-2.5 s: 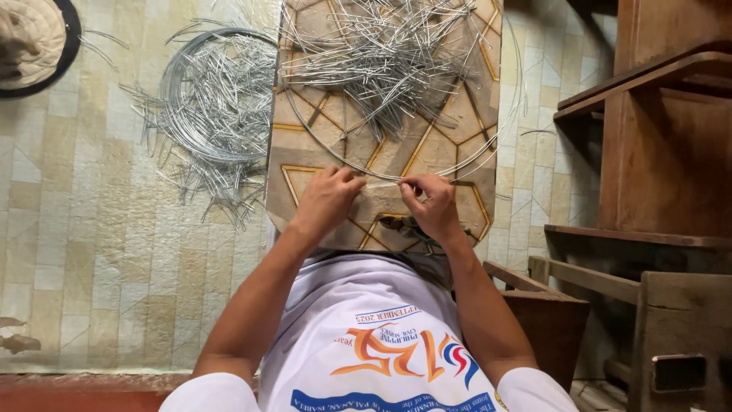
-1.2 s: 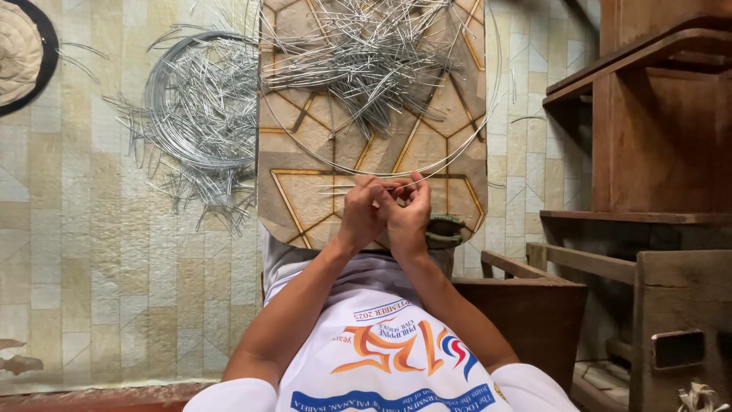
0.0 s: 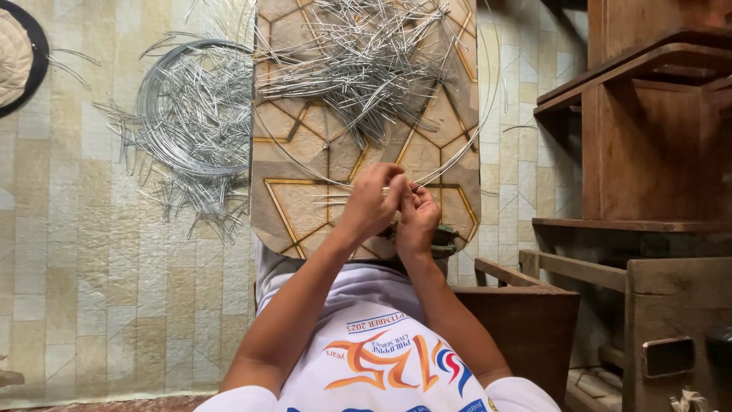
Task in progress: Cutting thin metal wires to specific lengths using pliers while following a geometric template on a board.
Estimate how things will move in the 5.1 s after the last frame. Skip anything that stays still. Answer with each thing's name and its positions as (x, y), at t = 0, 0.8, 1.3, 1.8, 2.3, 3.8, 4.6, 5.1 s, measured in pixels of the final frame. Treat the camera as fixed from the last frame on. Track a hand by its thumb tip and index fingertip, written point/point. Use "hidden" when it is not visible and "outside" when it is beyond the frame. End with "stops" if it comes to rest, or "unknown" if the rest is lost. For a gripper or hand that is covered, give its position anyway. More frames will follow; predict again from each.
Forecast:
green-handled cutting pliers: (435, 237) (435, 237) (435, 237) (435, 237) (435, 237) (410, 243) (406, 247) (402, 241)
long loop of thin wire: (395, 187) (469, 169) (455, 155) (387, 191) (386, 193) (370, 185) (364, 188) (360, 189)
left hand: (402, 177)/(404, 171) (468, 192)/(463, 182) (444, 168)/(440, 170) (442, 174)/(436, 170) (433, 166)/(432, 172) (365, 208)/(364, 207) (364, 217)/(363, 216) (362, 216)/(361, 216)
right hand: (404, 182)/(406, 187) (343, 200)/(340, 202) (409, 238)/(407, 237) (476, 263)/(476, 262) (403, 204)/(408, 204) (411, 256)/(419, 241) (416, 253)/(416, 260) (412, 248)/(414, 255)

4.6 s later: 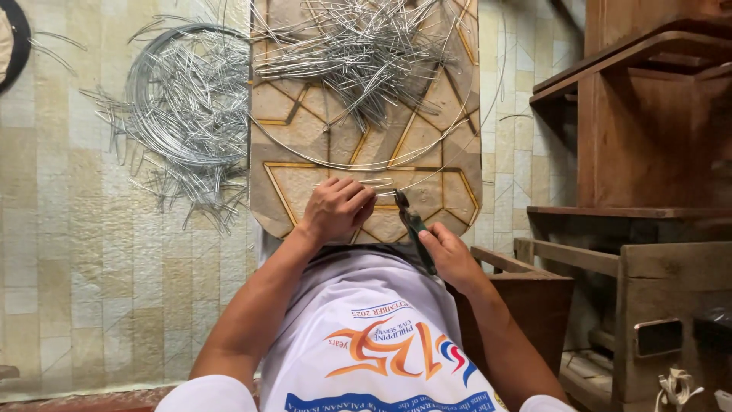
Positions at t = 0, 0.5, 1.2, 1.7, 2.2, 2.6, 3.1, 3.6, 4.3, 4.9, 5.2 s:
green-handled cutting pliers: (414, 227) (410, 221) (409, 217) (412, 229) (413, 240) (409, 244) (410, 244) (409, 247) (417, 221) (435, 228) (435, 228)
left hand: (372, 197)/(371, 196) (369, 197)/(369, 197) (370, 197)/(367, 198) (380, 211)/(375, 212) (396, 225)/(415, 210) (402, 231)/(417, 216) (402, 235)/(418, 215) (398, 238)/(414, 225) (374, 222)/(387, 223) (355, 218)/(383, 191) (396, 229)/(390, 229)
right hand: (423, 235)/(421, 243) (418, 230)/(419, 237) (389, 245)/(411, 233) (389, 264)/(408, 253) (387, 256)/(404, 259) (388, 254)/(402, 258) (394, 251)/(404, 258) (395, 253)/(406, 257) (417, 228)/(428, 204) (411, 233)/(405, 233) (412, 217)/(401, 230)

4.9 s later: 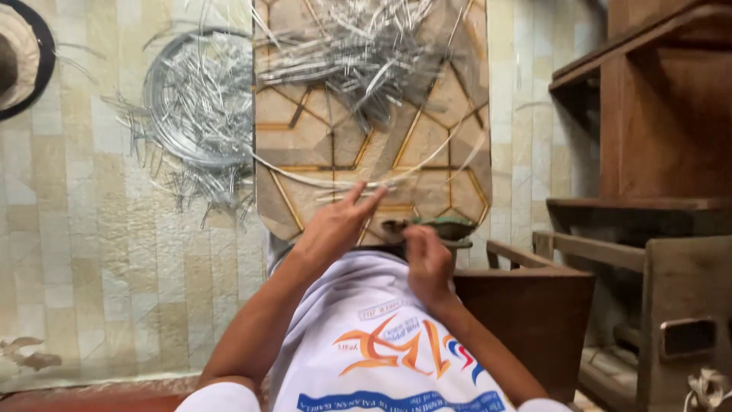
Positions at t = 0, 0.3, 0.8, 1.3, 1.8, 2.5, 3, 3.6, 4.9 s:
long loop of thin wire: (364, 185) (364, 185) (372, 171) (358, 168) (374, 165) (382, 150) (384, 153) (379, 169) (380, 172)
small bunch of short wires: (341, 197) (341, 197) (341, 197) (341, 197) (341, 197) (341, 197) (337, 184) (333, 169) (341, 178)
left hand: (356, 219)/(383, 192) (397, 230)/(391, 230) (397, 194)/(400, 192) (414, 166)/(413, 145) (408, 168)/(410, 162) (349, 151)/(353, 143) (378, 185)/(380, 180) (348, 158)/(346, 152) (361, 176)/(364, 172)
right hand: (413, 234)/(407, 233) (413, 217)/(402, 231) (496, 59)/(478, 75) (512, 92)/(545, 55) (485, 84)/(484, 79) (410, 146)/(410, 143) (405, 150)/(409, 148) (396, 166)/(398, 169) (371, 182)/(373, 180)

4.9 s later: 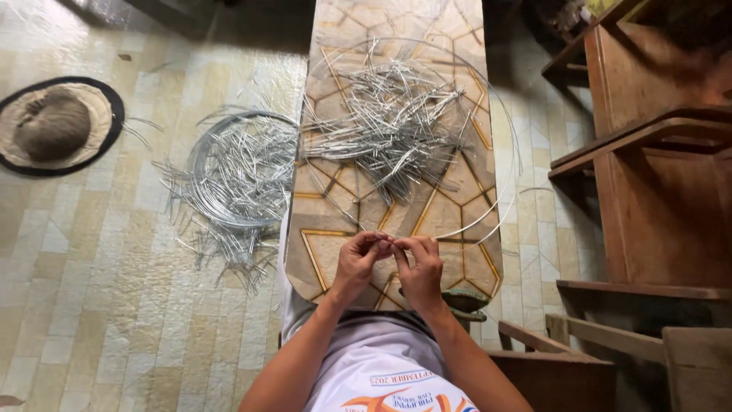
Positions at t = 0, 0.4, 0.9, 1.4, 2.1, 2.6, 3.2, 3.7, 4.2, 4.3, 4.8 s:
long loop of thin wire: (400, 238) (395, 240) (401, 240) (409, 241) (411, 243) (414, 242) (412, 238) (405, 235) (405, 227) (404, 226) (392, 226)
small bunch of short wires: (373, 237) (378, 240) (384, 240) (405, 233) (404, 207) (408, 203) (403, 213) (390, 221) (379, 211) (376, 208) (318, 216)
left hand: (383, 241)/(385, 238) (383, 241)/(385, 239) (376, 240)/(380, 239) (378, 239)/(377, 236) (388, 238)/(383, 235) (393, 239)/(387, 237) (387, 236)/(385, 235) (383, 230)/(376, 229) (373, 219)/(367, 218) (366, 214)/(360, 214) (325, 218)/(316, 214)
right hand: (392, 246)/(395, 244) (392, 248)/(402, 244) (401, 257)/(405, 248) (406, 257)/(409, 251) (407, 252)/(408, 251) (408, 250)/(410, 248) (406, 246)/(406, 246) (403, 246)/(409, 238) (482, 215)/(515, 208) (484, 227)/(510, 226) (484, 235)/(492, 242)

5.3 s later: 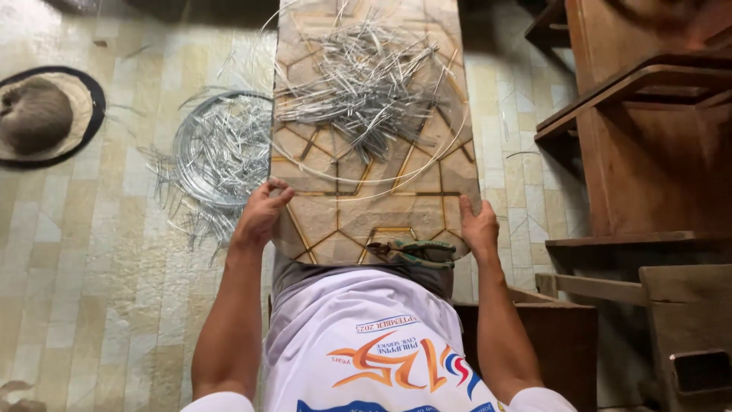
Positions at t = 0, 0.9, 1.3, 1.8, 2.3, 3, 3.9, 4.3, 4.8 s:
small bunch of short wires: (280, 190) (322, 176) (346, 178) (348, 179) (350, 181) stops
left hand: (292, 189)/(284, 187) (334, 178)/(331, 174) (350, 177)/(344, 175) (350, 178)/(350, 174) (352, 179)/(359, 175) (352, 179)/(362, 177) (348, 180)/(355, 179) (345, 183)/(351, 182) (349, 186)/(354, 183)
right hand: (463, 195)/(470, 205) (432, 179)/(446, 164) (380, 196)/(386, 174) (384, 193)/(388, 183) (391, 192)/(391, 188) (387, 189)/(390, 188) (398, 191)/(395, 186) stops

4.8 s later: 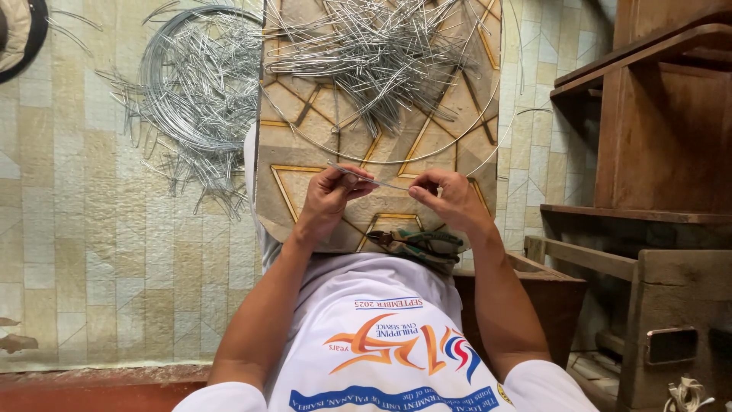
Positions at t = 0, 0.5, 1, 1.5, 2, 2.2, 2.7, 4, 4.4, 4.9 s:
small bunch of short wires: (357, 176) (359, 176) (352, 176) (352, 175) (355, 179) (352, 178) (354, 179) (349, 158) (350, 166) (350, 179)
left hand: (356, 176)/(363, 173) (363, 176)/(373, 171) (402, 188)/(395, 181) (394, 181)/(386, 180) (391, 183)/(384, 182) (392, 181)/(386, 180) (390, 183)/(385, 181) (393, 196)/(399, 174) (403, 194)/(409, 189) (432, 202)/(435, 196)
right hand: (412, 191)/(410, 188) (411, 191)/(411, 190) (400, 189)/(402, 189) (400, 187)/(398, 185) (400, 185)/(396, 182) (398, 185)/(394, 181) (397, 185)/(393, 182) (400, 186)/(399, 175) (406, 194)/(412, 184) (399, 199)/(442, 185)

